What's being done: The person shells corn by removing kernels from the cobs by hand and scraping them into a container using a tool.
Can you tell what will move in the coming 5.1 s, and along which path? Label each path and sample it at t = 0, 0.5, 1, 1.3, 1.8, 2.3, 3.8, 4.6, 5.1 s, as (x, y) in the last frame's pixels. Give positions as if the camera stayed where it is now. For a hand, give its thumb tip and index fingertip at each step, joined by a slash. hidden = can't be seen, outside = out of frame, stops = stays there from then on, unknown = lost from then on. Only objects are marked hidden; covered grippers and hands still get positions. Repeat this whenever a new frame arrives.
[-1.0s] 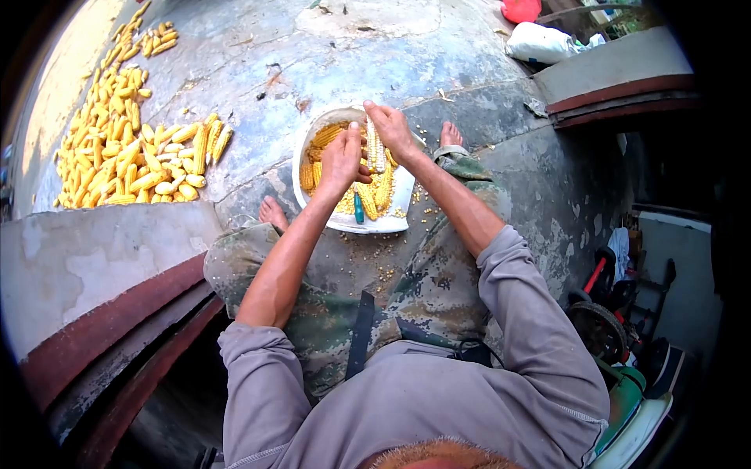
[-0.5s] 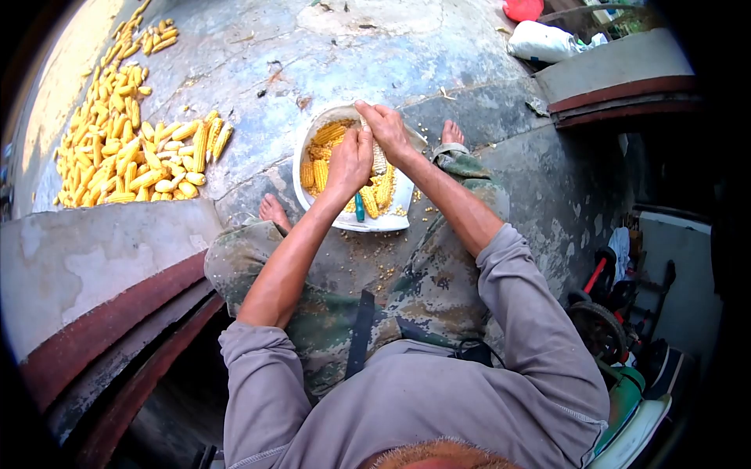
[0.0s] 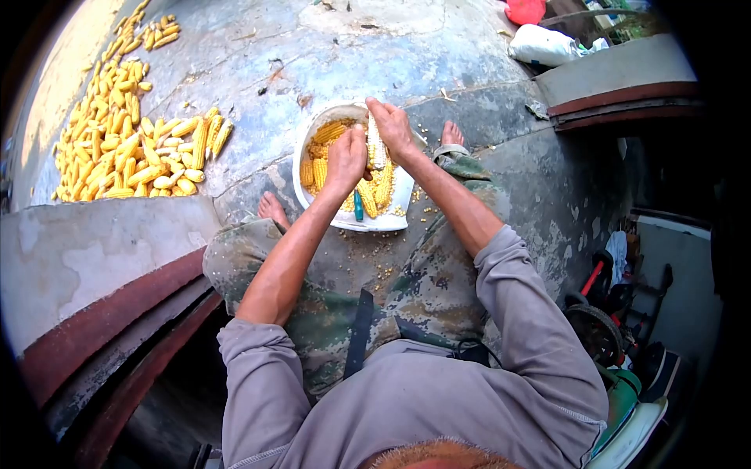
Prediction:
pale shelled corn cob: (375, 143) (375, 137) (384, 122) (386, 119) (360, 120) (362, 247) hidden hidden hidden
left hand: (363, 124)/(369, 142) (362, 129)/(368, 146) (352, 124)/(365, 139) (368, 125)/(378, 140) (328, 127)/(349, 140) (329, 124)/(328, 122) (327, 107)/(327, 104) (324, 117)/(322, 115) (312, 157)/(311, 153)
right hand: (371, 98)/(370, 118) (377, 97)/(368, 118) (394, 90)/(375, 101) (399, 91)/(379, 100) (383, 88)/(382, 106) (352, 243)/(363, 235) unknown

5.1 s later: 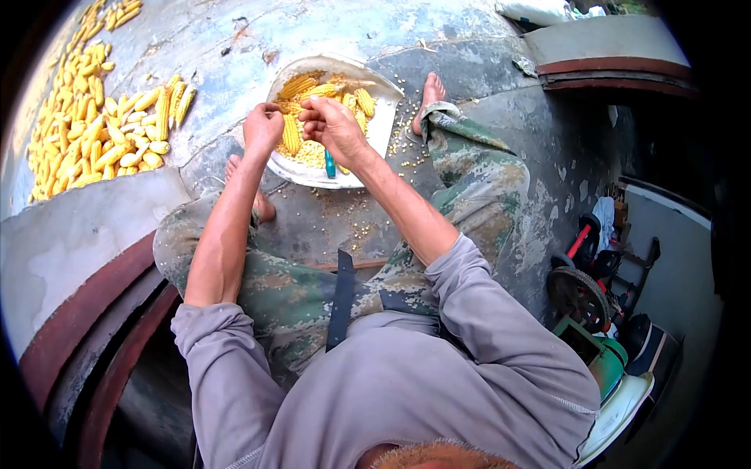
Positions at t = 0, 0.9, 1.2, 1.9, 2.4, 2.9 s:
left hand: (276, 113)/(276, 108) (292, 142)/(281, 137) (296, 141)/(291, 139) (245, 203)/(243, 188) (219, 183)/(209, 184) (232, 147)/(223, 153)
right hand: (316, 98)/(306, 107) (319, 164)/(328, 162) (330, 167)/(334, 165) (480, 148)/(472, 136) (475, 137)/(467, 130) (470, 139)/(474, 167)

